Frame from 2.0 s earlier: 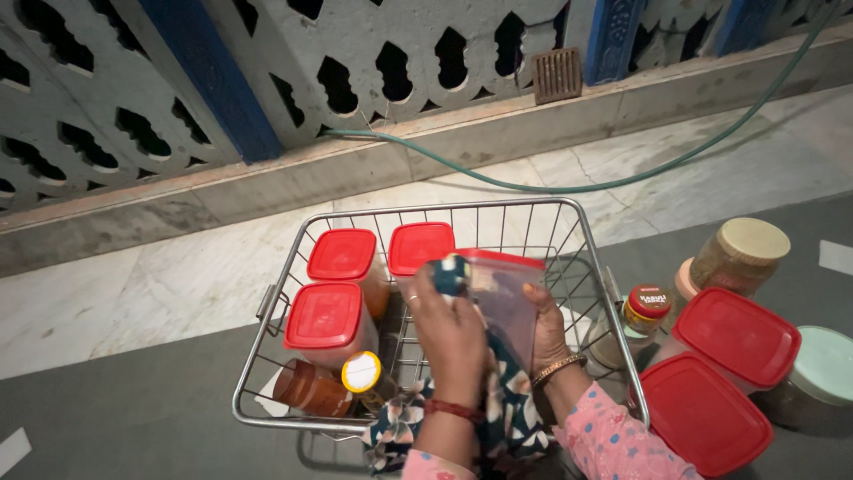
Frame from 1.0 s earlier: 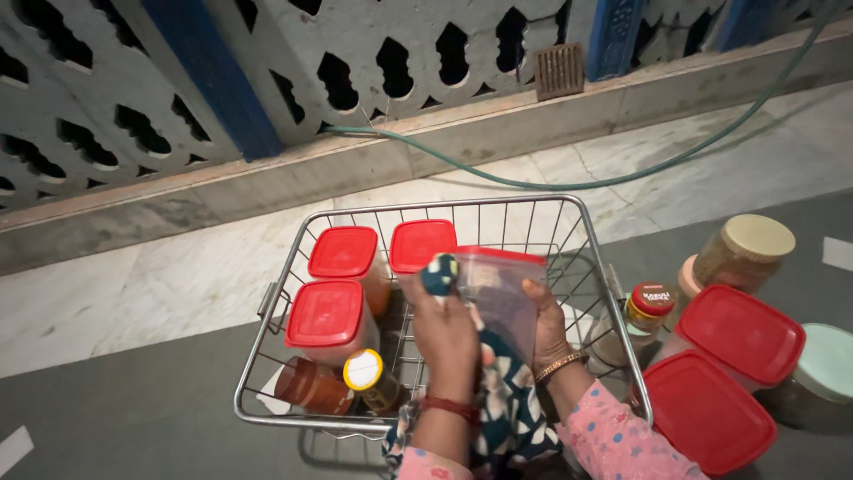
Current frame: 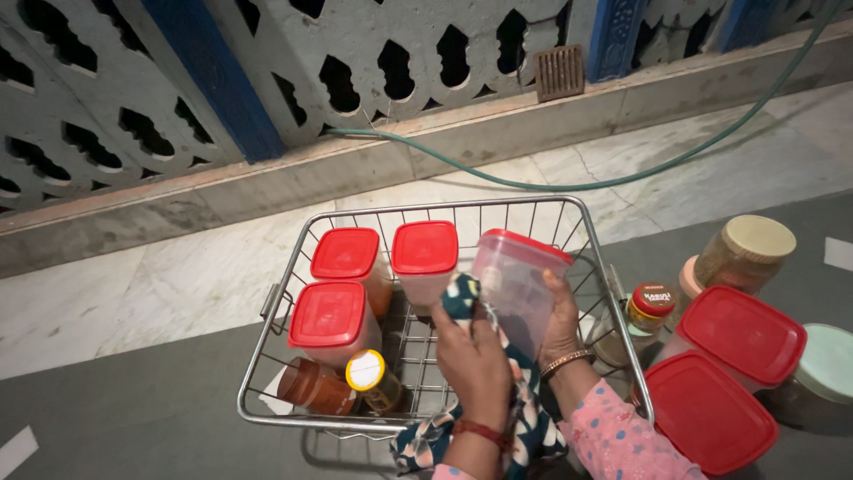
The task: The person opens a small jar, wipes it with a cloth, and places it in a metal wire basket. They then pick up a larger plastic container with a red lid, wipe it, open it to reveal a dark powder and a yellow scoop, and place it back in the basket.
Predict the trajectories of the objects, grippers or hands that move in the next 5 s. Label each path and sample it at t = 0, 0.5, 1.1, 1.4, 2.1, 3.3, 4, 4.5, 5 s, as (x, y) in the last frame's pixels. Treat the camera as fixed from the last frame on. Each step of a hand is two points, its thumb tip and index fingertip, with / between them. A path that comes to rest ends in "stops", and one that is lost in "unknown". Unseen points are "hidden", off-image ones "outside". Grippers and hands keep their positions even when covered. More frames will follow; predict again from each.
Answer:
translucent plastic container with red lid and dark powder: (516, 293) (500, 310) (477, 296) (483, 299) (488, 288) (486, 298) (494, 286) (500, 278) (495, 285)
dark floral cloth: (507, 393) (494, 388) (472, 380) (473, 380) (512, 369) (488, 383) (499, 385) (514, 394) (490, 390)
left hand: (480, 318)/(462, 303) (462, 276)/(439, 269) (443, 286)/(446, 280) (443, 280)/(436, 269) (521, 285)/(484, 245) (425, 278)/(414, 261) (472, 279)/(457, 268) (509, 312)/(499, 288) (445, 292)/(429, 290)
right hand: (551, 272)/(514, 262) (529, 282)/(499, 273) (530, 280)/(484, 279) (534, 289)/(490, 286) (530, 285)/(494, 277) (513, 295)/(476, 277) (527, 286)/(497, 271) (525, 278)/(485, 275) (529, 284)/(501, 269)

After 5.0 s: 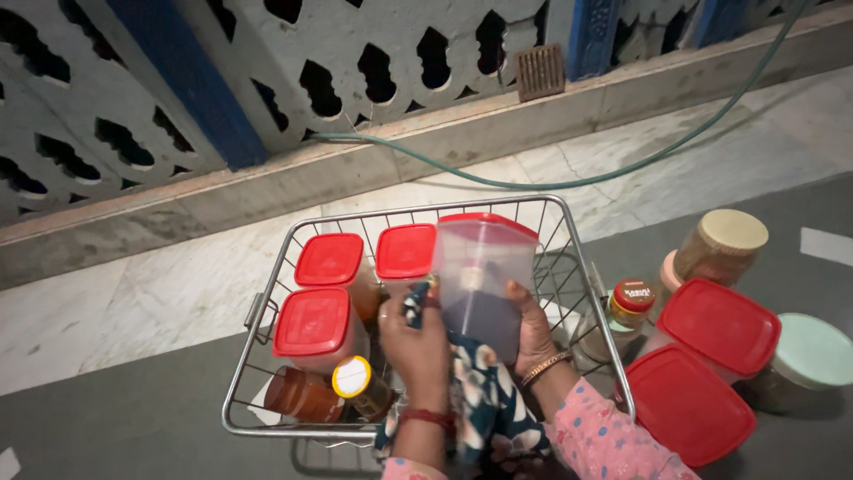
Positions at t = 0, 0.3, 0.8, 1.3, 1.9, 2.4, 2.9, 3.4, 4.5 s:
translucent plastic container with red lid and dark powder: (481, 287) (494, 280) (468, 312) (468, 304) (460, 308) (463, 305) (460, 308) (464, 302) (472, 294)
dark floral cloth: (477, 392) (467, 407) (466, 401) (480, 405) (462, 387) (481, 388) (462, 386) (483, 389) (451, 384)
left hand: (431, 296)/(416, 293) (487, 324)/(473, 294) (403, 282)/(392, 278) (467, 306)/(455, 278) (395, 281)/(390, 282) (447, 294)/(436, 266) (399, 282)/(395, 283) (451, 295)/(427, 267) (443, 286)/(431, 264)
right hand: (513, 285)/(487, 270) (522, 282)/(494, 276) (501, 305)/(470, 280) (492, 298)/(464, 290) (491, 303)/(461, 278) (480, 301)/(466, 277) (481, 308)/(458, 288) (482, 300)/(460, 289) (518, 278)/(476, 281)

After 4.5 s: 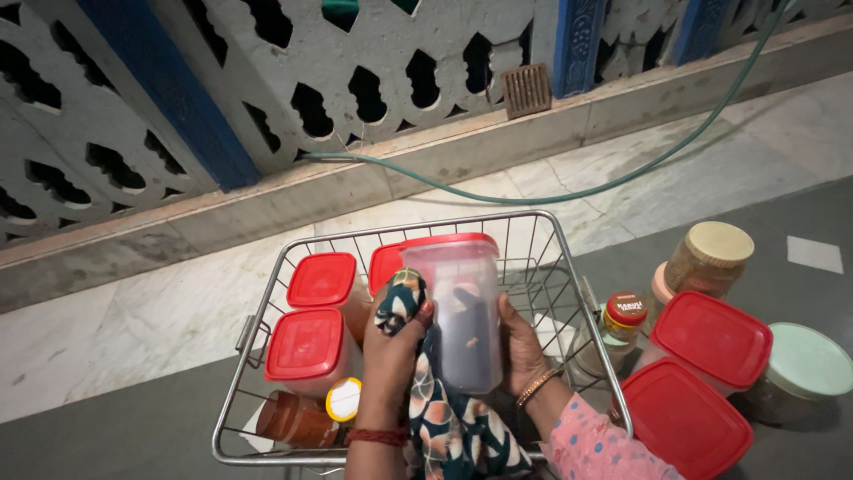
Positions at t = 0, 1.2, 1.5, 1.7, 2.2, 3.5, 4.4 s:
translucent plastic container with red lid and dark powder: (458, 313) (449, 335) (463, 302) (462, 303) (448, 331) (461, 327) (466, 313)
dark floral cloth: (440, 407) (440, 425) (464, 418) (466, 422) (438, 423) (452, 423) (398, 412)
left hand: (429, 306)/(416, 284) (397, 288)/(362, 272) (483, 310)/(460, 277) (468, 318)/(439, 277) (387, 295)/(364, 283) (445, 304)/(383, 280) (465, 321)/(434, 266)
right hand: (504, 296)/(463, 299) (468, 323)/(440, 330) (495, 301)/(467, 299) (489, 301)/(462, 296) (481, 317)/(448, 322) (489, 303)/(449, 314) (513, 298)/(473, 306)

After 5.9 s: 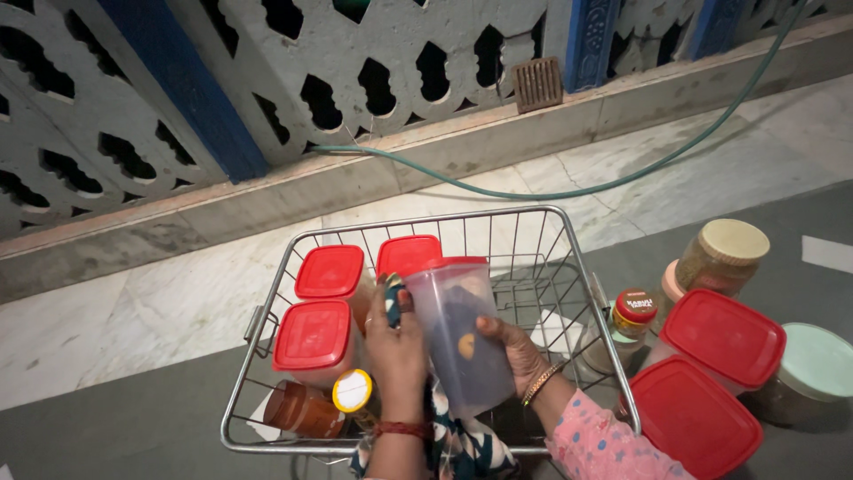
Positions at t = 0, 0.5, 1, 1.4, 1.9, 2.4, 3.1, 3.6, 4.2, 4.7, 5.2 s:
translucent plastic container with red lid and dark powder: (461, 333) (460, 329) (445, 324) (446, 325) (440, 330) (471, 316) (467, 308) (482, 295) (495, 291) (469, 309) (475, 303)
dark floral cloth: (446, 429) (463, 429) (422, 423) (423, 427) (436, 410) (450, 411) (439, 406) (475, 406) (457, 410) (455, 406) (472, 403)
left hand: (406, 292)/(385, 278) (448, 323)/(431, 273) (472, 322)/(463, 287) (443, 321)/(430, 280) (362, 314)/(369, 308) (409, 315)/(411, 313) (389, 329)/(392, 328) (425, 320)/(406, 324) (473, 338)/(437, 322) (411, 314)/(408, 308) (444, 315)/(425, 297)
right hand: (481, 322)/(454, 321) (463, 335)/(471, 288) (472, 317)/(478, 282) (450, 344)/(481, 283) (435, 358)/(475, 281) (477, 311)/(492, 286) (500, 298)/(476, 292) (514, 291)/(482, 289) (518, 287)/(487, 287) (496, 303)/(473, 303) (503, 296)/(476, 299)

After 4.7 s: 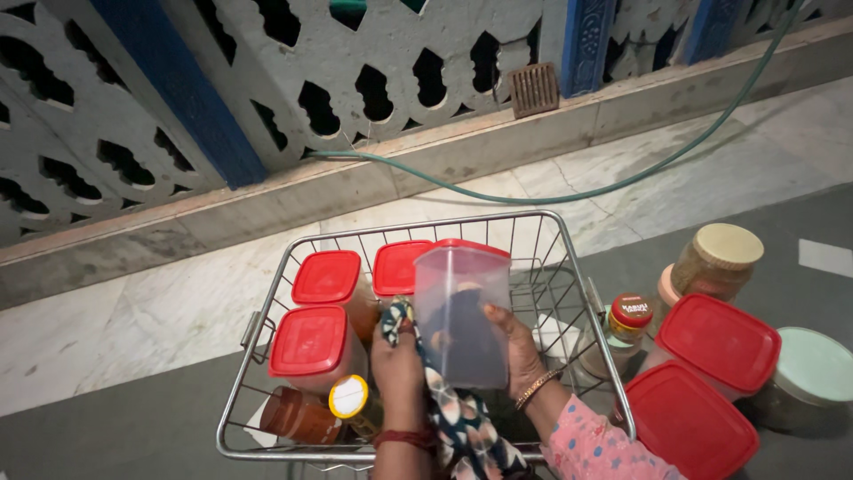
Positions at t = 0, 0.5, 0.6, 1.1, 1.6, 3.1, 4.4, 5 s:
translucent plastic container with red lid and dark powder: (464, 313) (470, 308) (470, 308) (453, 339) (485, 293) (448, 297) (463, 310) (449, 323)
dark floral cloth: (450, 411) (468, 408) (468, 408) (426, 415) (471, 410) (457, 418) (460, 440) (460, 431)
left hand: (406, 319)/(403, 313) (439, 320)/(419, 303) (451, 317)/(430, 292) (382, 307)/(385, 306) (419, 333)/(417, 326) (396, 325)/(423, 334) (434, 335)/(413, 310) (425, 318)/(385, 285)
right hand: (491, 308)/(468, 308) (498, 301)/(471, 304) (496, 300)/(469, 304) (491, 318)/(457, 311) (512, 298)/(486, 293) (460, 323)/(484, 289) (474, 313)/(461, 306) (453, 337)/(464, 306)

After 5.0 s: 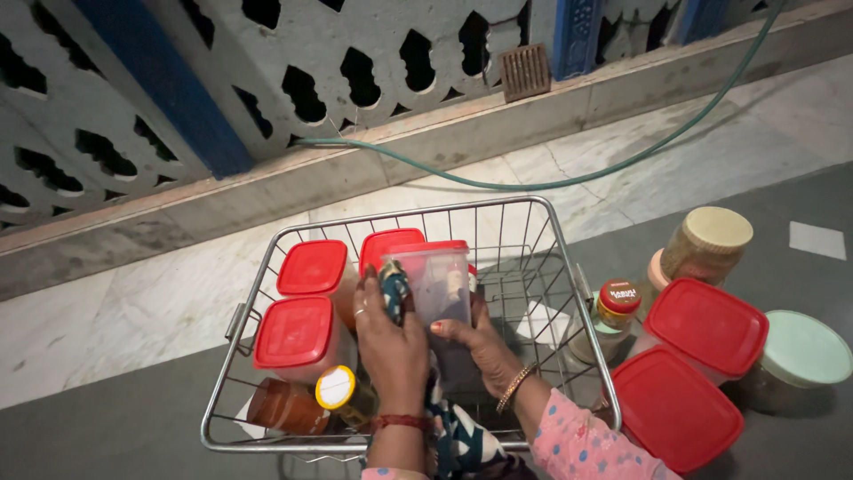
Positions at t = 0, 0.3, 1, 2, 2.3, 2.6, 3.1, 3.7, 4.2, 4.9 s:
translucent plastic container with red lid and dark powder: (436, 312) (430, 311) (443, 296) (441, 303) (442, 297) (437, 302) (428, 306) (431, 311) (414, 326) (429, 332)
dark floral cloth: (446, 420) (433, 415) (440, 436) (414, 418) (422, 418) (435, 425) (433, 437) (411, 425) stops
left hand: (410, 308)/(368, 275) (383, 287)/(352, 273) (451, 304)/(421, 264) (362, 294)/(381, 290) (373, 300)/(391, 296) (377, 299)/(383, 300) (414, 315)/(371, 284) (355, 295)/(375, 299) (348, 294)/(364, 298) (346, 280)/(356, 279)
right hand: (439, 326)/(451, 295) (440, 328)/(447, 295) (460, 310)/(461, 286) (490, 302)/(452, 300) (490, 295)/(455, 294) (465, 308)/(449, 309) (438, 332)/(461, 281) (482, 298)/(441, 306) (448, 307)/(429, 306) (460, 321)/(432, 313)

